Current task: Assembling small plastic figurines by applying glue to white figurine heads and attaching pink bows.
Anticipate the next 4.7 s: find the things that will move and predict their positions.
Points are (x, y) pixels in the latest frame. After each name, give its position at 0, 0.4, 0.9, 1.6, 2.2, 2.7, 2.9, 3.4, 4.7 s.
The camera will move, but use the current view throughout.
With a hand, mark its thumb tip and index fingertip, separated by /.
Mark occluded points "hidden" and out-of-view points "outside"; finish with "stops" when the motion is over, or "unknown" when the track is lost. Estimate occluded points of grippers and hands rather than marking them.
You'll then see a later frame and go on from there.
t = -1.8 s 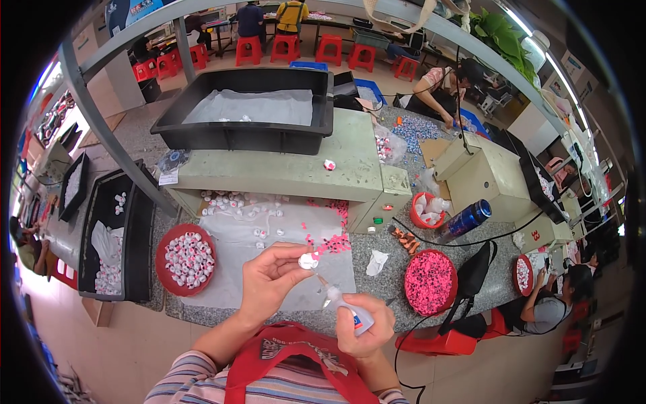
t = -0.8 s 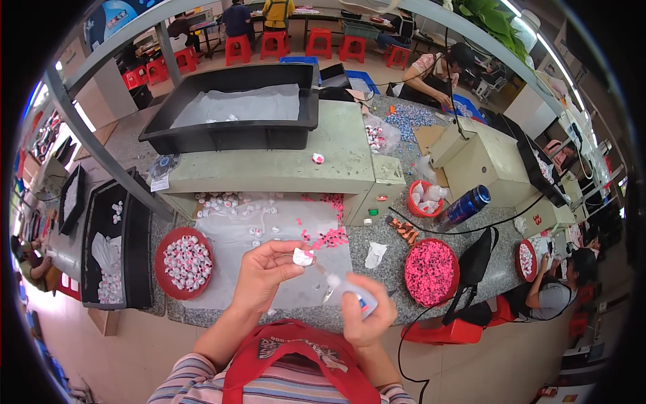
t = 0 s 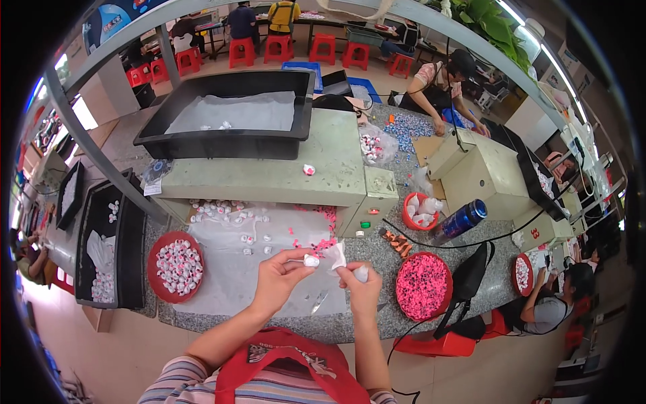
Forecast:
small glue bottle: (360, 274) (378, 271) (363, 275) (327, 282) (320, 295) (320, 296) (320, 294) (318, 300) (328, 276)
crumpled white tissue: (336, 256) (358, 258) (369, 273) stops
white figurine head: (311, 261) (285, 261) (271, 266) (288, 274) (284, 280) (284, 280) (286, 280) (292, 282) hidden
left hand: (309, 271)/(308, 251) (282, 273)/(282, 252) (270, 277)/(267, 255) (284, 287)/(286, 267) (280, 286)/(283, 270) (281, 286)/(284, 273) (282, 285)/(285, 271) (285, 282)/(291, 273) (262, 270)/(263, 258)
right hand: (338, 268)/(343, 268) (357, 266)/(362, 269) (295, 262)/(306, 262) (297, 284)/(303, 279) (292, 288)/(297, 278) (292, 289)/(295, 278) (292, 289)/(295, 278) (293, 291)/(297, 280) (313, 273)/(319, 271)

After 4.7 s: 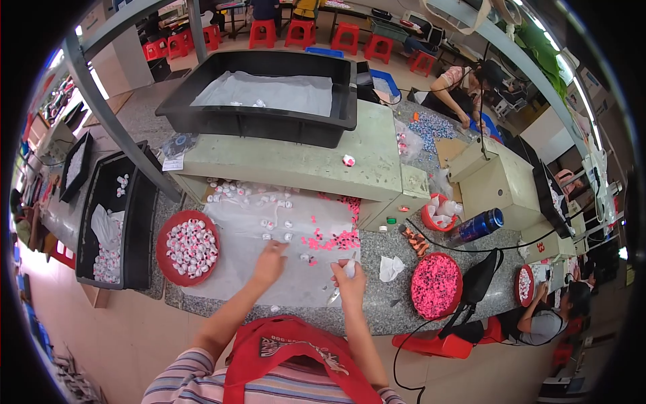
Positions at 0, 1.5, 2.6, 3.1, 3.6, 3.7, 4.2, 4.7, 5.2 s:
small glue bottle: (349, 269) (361, 320) (367, 321) (368, 322) (369, 323) (369, 323) (370, 320) (340, 270) (318, 259)
white figurine head: hidden (323, 266) (321, 264) (320, 266) (320, 265) (320, 265) (320, 265) (306, 250) (290, 251)
left hand: (278, 257)/(280, 245) (318, 278)/(317, 253) (318, 274)/(322, 252) (315, 278)/(317, 252) (313, 276)/(315, 249) (314, 276)/(317, 249) (314, 275)/(317, 249) (301, 259)/(300, 238) (289, 262)/(287, 241)
right hand: (335, 265)/(340, 263) (350, 313)/(360, 304) (355, 312)/(367, 304) (356, 314)/(367, 305) (358, 313)/(369, 305) (357, 314)/(368, 307) (358, 313)/(368, 304) (328, 269)/(333, 264) (316, 263)/(322, 257)

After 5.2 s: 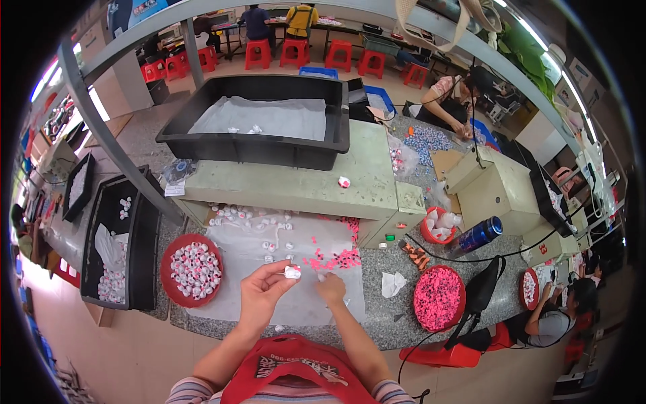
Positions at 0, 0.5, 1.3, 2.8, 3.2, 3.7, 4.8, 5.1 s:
small glue bottle: (322, 278) (378, 303) (362, 311) (372, 299) (384, 286) (365, 319) (363, 318) (351, 307)
white figurine head: (293, 272) (329, 279) (330, 291) (328, 290) (317, 288) (330, 301) (330, 311) (318, 300)
left hand: (292, 282)/(289, 262) (325, 289)/(327, 270) (324, 298)/(328, 280) (314, 281)/(325, 274) (304, 275)/(319, 280) (323, 302)/(326, 288) (326, 318)/(324, 303) (315, 307)/(312, 296)
right hand: (320, 282)/(326, 275) (348, 296)/(350, 291) (338, 300)/(347, 293) (348, 291)/(358, 274) (379, 286)/(388, 281) (334, 314)/(341, 299) (338, 317)/(337, 305) (323, 306)/(323, 296)

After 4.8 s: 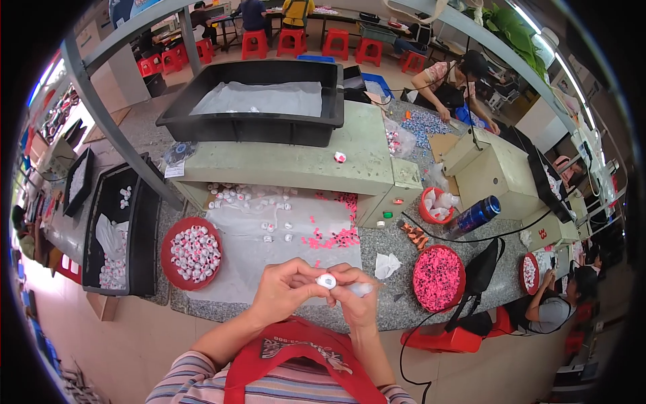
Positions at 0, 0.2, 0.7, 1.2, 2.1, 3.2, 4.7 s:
small glue bottle: (359, 289) (348, 280) (317, 265) (332, 276) (351, 306) (351, 306) (334, 262)
white figurine head: (326, 282) (315, 273) hidden hidden hidden hidden hidden
white figurine head: hidden hidden hidden (296, 286) (312, 256) (310, 255) (290, 246)
left hand: (323, 289)/(320, 273) (312, 280)/(309, 269) (218, 252)/(213, 244) (292, 285)/(297, 280) (313, 266)/(309, 244) (309, 265)/(307, 245) (290, 259)/(285, 236)
right hand: (334, 288)/(333, 276) (320, 279)/(320, 269) (295, 267)/(297, 263) (312, 279)/(315, 269) (340, 302)/(352, 287) (339, 299)/(349, 287) (324, 264)/(330, 258)

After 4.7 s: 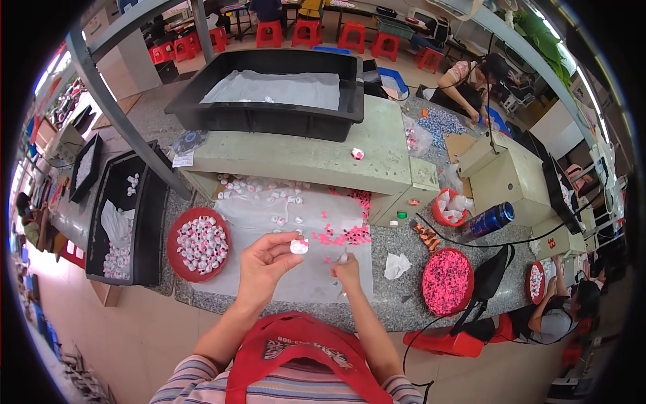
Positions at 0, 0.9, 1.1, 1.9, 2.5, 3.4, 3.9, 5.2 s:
small glue bottle: (342, 260) (344, 265) (347, 258) (360, 277) (356, 278) (353, 281) (354, 279) (335, 275)
white figurine head: (299, 246) (299, 252) (299, 251) (309, 254) (317, 260) (317, 266) (324, 266) hidden
tiny pink bow: (328, 260) (332, 262) (333, 262) (321, 278) (317, 265) (321, 268) (327, 264) hidden
left hand: (298, 260)/(294, 235) (301, 264)/(297, 242) (302, 263)/(298, 241) (308, 263)/(308, 243) (315, 271)/(314, 250) (313, 270)/(318, 256) (315, 269)/(316, 250) (297, 238)/(301, 227)
right hand: (332, 261)/(338, 255) (339, 268)/(343, 266) (336, 264)/(339, 259) (327, 277)/(330, 271) (327, 265)/(329, 264) (321, 272)/(326, 261) (324, 274)/(331, 258) (323, 279)/(333, 268)

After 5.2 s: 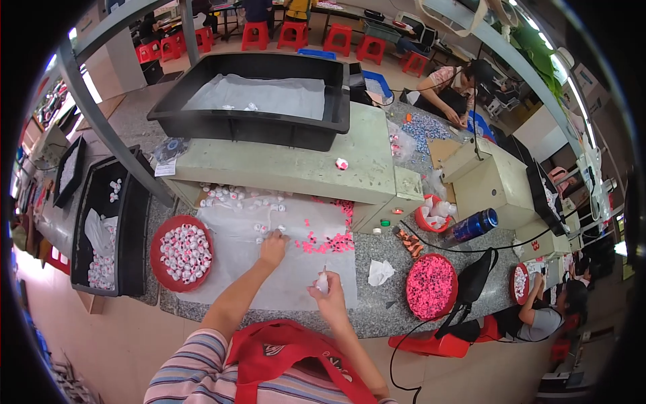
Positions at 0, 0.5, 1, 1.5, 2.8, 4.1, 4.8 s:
small glue bottle: (323, 283) (358, 310) (361, 327) (354, 328) (359, 323) (354, 281) (349, 292)
white figurine head: hidden (311, 257) (317, 272) (313, 273) (315, 273) (316, 267) (315, 276)
left hand: (285, 244)/(288, 233) (295, 254)/(310, 244) (313, 283)/(312, 258) (309, 283)/(311, 261) (307, 283)/(313, 260) (311, 277)/(315, 256) (310, 283)/(316, 267)
right hand: (311, 287)/(321, 276) (352, 303)/(363, 287) (350, 320)/(360, 310) (344, 320)/(353, 311) (353, 315)/(360, 306) (327, 278)/(330, 276) (322, 285)/(327, 273)

